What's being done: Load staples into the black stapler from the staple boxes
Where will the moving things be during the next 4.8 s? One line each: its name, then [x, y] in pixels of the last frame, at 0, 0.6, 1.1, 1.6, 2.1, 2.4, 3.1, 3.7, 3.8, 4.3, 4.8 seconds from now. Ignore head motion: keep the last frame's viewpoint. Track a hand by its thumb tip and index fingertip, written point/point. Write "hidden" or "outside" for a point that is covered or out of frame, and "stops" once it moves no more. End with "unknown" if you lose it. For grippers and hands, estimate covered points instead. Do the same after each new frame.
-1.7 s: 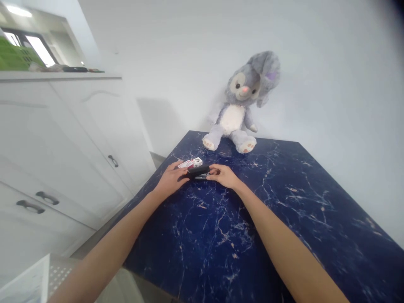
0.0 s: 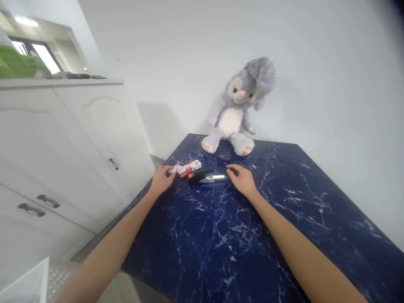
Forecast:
white and red staple box: [184, 170] [182, 164] [192, 170] [196, 176] [197, 178] [198, 178] [189, 172] [198, 177] [198, 177] [201, 185] [208, 183]
left hand: [174, 171]/[175, 168] [182, 172]/[179, 162] [186, 171]/[189, 166] [193, 177]/[192, 176] [191, 178]/[193, 176] [192, 179]/[193, 177] [183, 170]/[184, 169] [188, 177]/[191, 175] [187, 176]/[191, 174] [194, 181]/[194, 180] [202, 191]/[200, 181]
right hand: [230, 170]/[227, 167] [228, 170]/[225, 166] [213, 175]/[210, 172] [213, 173]/[212, 171] [210, 175]/[208, 178] [210, 176]/[207, 177] [205, 209]/[204, 207] [208, 178]/[208, 175] [208, 178]/[208, 178] [207, 182]/[211, 180] [213, 174]/[212, 174]

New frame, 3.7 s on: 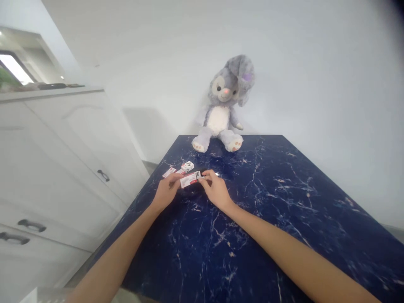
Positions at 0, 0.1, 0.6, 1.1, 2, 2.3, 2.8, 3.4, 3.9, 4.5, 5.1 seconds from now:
white and red staple box: [190, 179] [189, 179] [193, 187] [200, 183] [178, 174] [182, 173] [182, 173] [182, 173] [180, 178] [174, 174] [181, 168]
left hand: [180, 180]/[183, 178] [179, 180]/[183, 177] [187, 184]/[187, 183] [196, 192]/[193, 182] [182, 183]/[180, 170] [186, 187]/[184, 174] [188, 186]/[186, 175] [174, 178]/[172, 170] [180, 183]/[180, 176] [176, 178]/[169, 174] [181, 172]/[174, 170]
right hand: [201, 178]/[200, 176] [201, 178]/[201, 179] [200, 183]/[203, 180] [205, 174]/[204, 173] [214, 177]/[219, 162] [215, 179]/[220, 165] [206, 183]/[206, 170] [207, 181]/[209, 168] [207, 182]/[205, 170] [207, 181]/[209, 167] [207, 180]/[209, 167]

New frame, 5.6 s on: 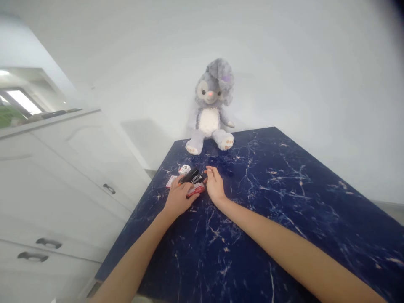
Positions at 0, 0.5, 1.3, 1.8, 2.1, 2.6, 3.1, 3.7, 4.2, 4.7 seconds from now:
black stapler with orange button: [191, 176] [187, 176] [186, 176] [186, 175] [189, 184] [211, 205] [213, 202] [212, 199] [218, 195] [218, 195]
white and red staple box: [196, 189] [193, 186] [193, 186] [194, 186] [200, 197] [228, 218] [227, 217] [227, 213] [227, 210] [220, 213]
white and red staple box: [194, 193] [188, 188] [180, 188] [180, 188] [180, 188] [180, 188] [180, 188] [204, 216] [206, 216] [203, 218]
left hand: [196, 194]/[194, 188] [186, 191]/[188, 184] [176, 176]/[175, 169] [187, 181]/[188, 171] [193, 191]/[196, 178] [211, 216]/[217, 198] [207, 232]/[213, 192] [207, 222]/[206, 184] [205, 211]/[212, 201] [212, 207]/[216, 204]
right hand: [210, 170]/[206, 168] [198, 191]/[193, 183] [200, 188]/[195, 174] [198, 189]/[197, 170] [211, 205]/[203, 182] [239, 225]/[231, 220] [235, 224]/[228, 210] [231, 221]/[230, 211] [231, 218]/[229, 206] [226, 224]/[223, 204]

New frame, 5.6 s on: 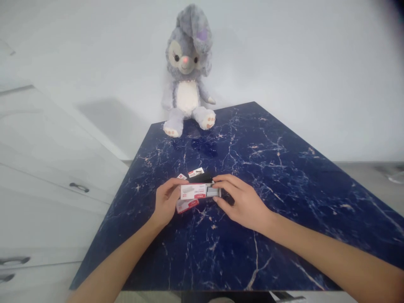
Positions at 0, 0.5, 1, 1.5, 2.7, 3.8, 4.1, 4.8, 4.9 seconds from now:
black stapler with orange button: [200, 179] [200, 179] [200, 179] [200, 179] [193, 184] stops
white and red staple box: [194, 191] [194, 188] [197, 186] [212, 200] [213, 211] stops
silver strip of staples: [213, 192] [212, 185] [222, 181] [223, 181] [221, 170] hidden hidden [235, 167] [235, 168]
left hand: [182, 186]/[186, 185] [184, 185]/[187, 184] [187, 188]/[189, 184] [206, 213]/[210, 205] [185, 192]/[187, 182] [186, 191]/[186, 184] [185, 191]/[186, 184] [183, 190]/[187, 176] [184, 190]/[186, 173]
right hand: [219, 196]/[213, 190] [220, 192]/[221, 193] [222, 185]/[226, 187] [223, 182]/[225, 184] [225, 179]/[216, 175] [214, 186]/[217, 187] [216, 186]/[216, 186] [235, 167]/[247, 173] [234, 168]/[237, 168]

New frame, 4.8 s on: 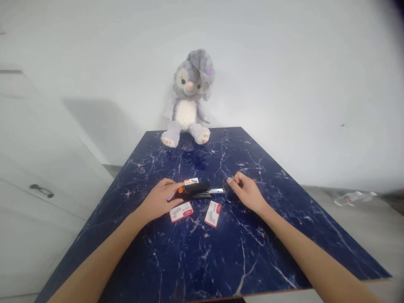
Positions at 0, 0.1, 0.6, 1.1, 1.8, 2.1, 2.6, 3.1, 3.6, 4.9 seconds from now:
black stapler with orange button: [194, 190] [194, 191] [198, 195] [199, 194] [200, 195] [199, 196] [199, 195] [199, 190] [202, 190] [211, 183]
white and red staple box: [213, 214] [213, 214] [213, 214] [213, 214] [213, 214] [213, 214] [213, 214] [213, 214] [214, 217] [211, 200]
white and red staple box: [181, 212] [181, 212] [181, 212] [181, 212] [181, 212] [181, 212] [181, 212] [181, 212] [181, 212] [197, 205]
silver strip of staples: [229, 180] [228, 181] [220, 194] [220, 194] hidden hidden hidden hidden hidden hidden
left hand: [179, 199]/[184, 185] [179, 199]/[184, 182] [184, 204]/[189, 189] [184, 204]/[190, 190] [185, 206]/[188, 190] [186, 205]/[189, 191] [187, 205]/[189, 187] [193, 204]/[190, 186] [186, 210]/[196, 189] [200, 222]/[203, 193]
right hand: [229, 180]/[238, 186] [228, 181]/[230, 181] [219, 197]/[216, 196] [220, 197]/[216, 189] [221, 204]/[215, 182] [216, 207]/[215, 176] [215, 204]/[208, 179] [208, 204]/[212, 176] [210, 233]/[215, 220] [212, 214]/[212, 210]

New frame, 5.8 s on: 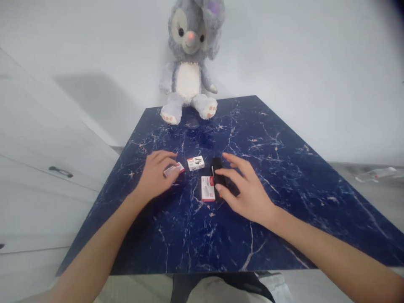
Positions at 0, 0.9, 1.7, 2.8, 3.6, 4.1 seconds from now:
black stapler with orange button: [218, 177] [223, 175] [223, 175] [221, 178] [250, 155] [290, 132]
small box with pink-bordered label: [174, 170] [193, 188] [211, 186] [209, 188] [243, 165] [280, 141]
small white box with black picture: [196, 163] [196, 163] [196, 163] [206, 169] [229, 151] [266, 132]
left hand: [178, 171]/[178, 168] [194, 196]/[190, 183] [208, 199]/[207, 171] [195, 181]/[199, 164] [237, 176]/[230, 150] [273, 155]/[265, 134]
right hand: [221, 187]/[217, 175] [227, 188]/[219, 183] [231, 182]/[224, 179] [222, 183]/[218, 165] [243, 155]/[244, 140] [286, 138]/[289, 125]

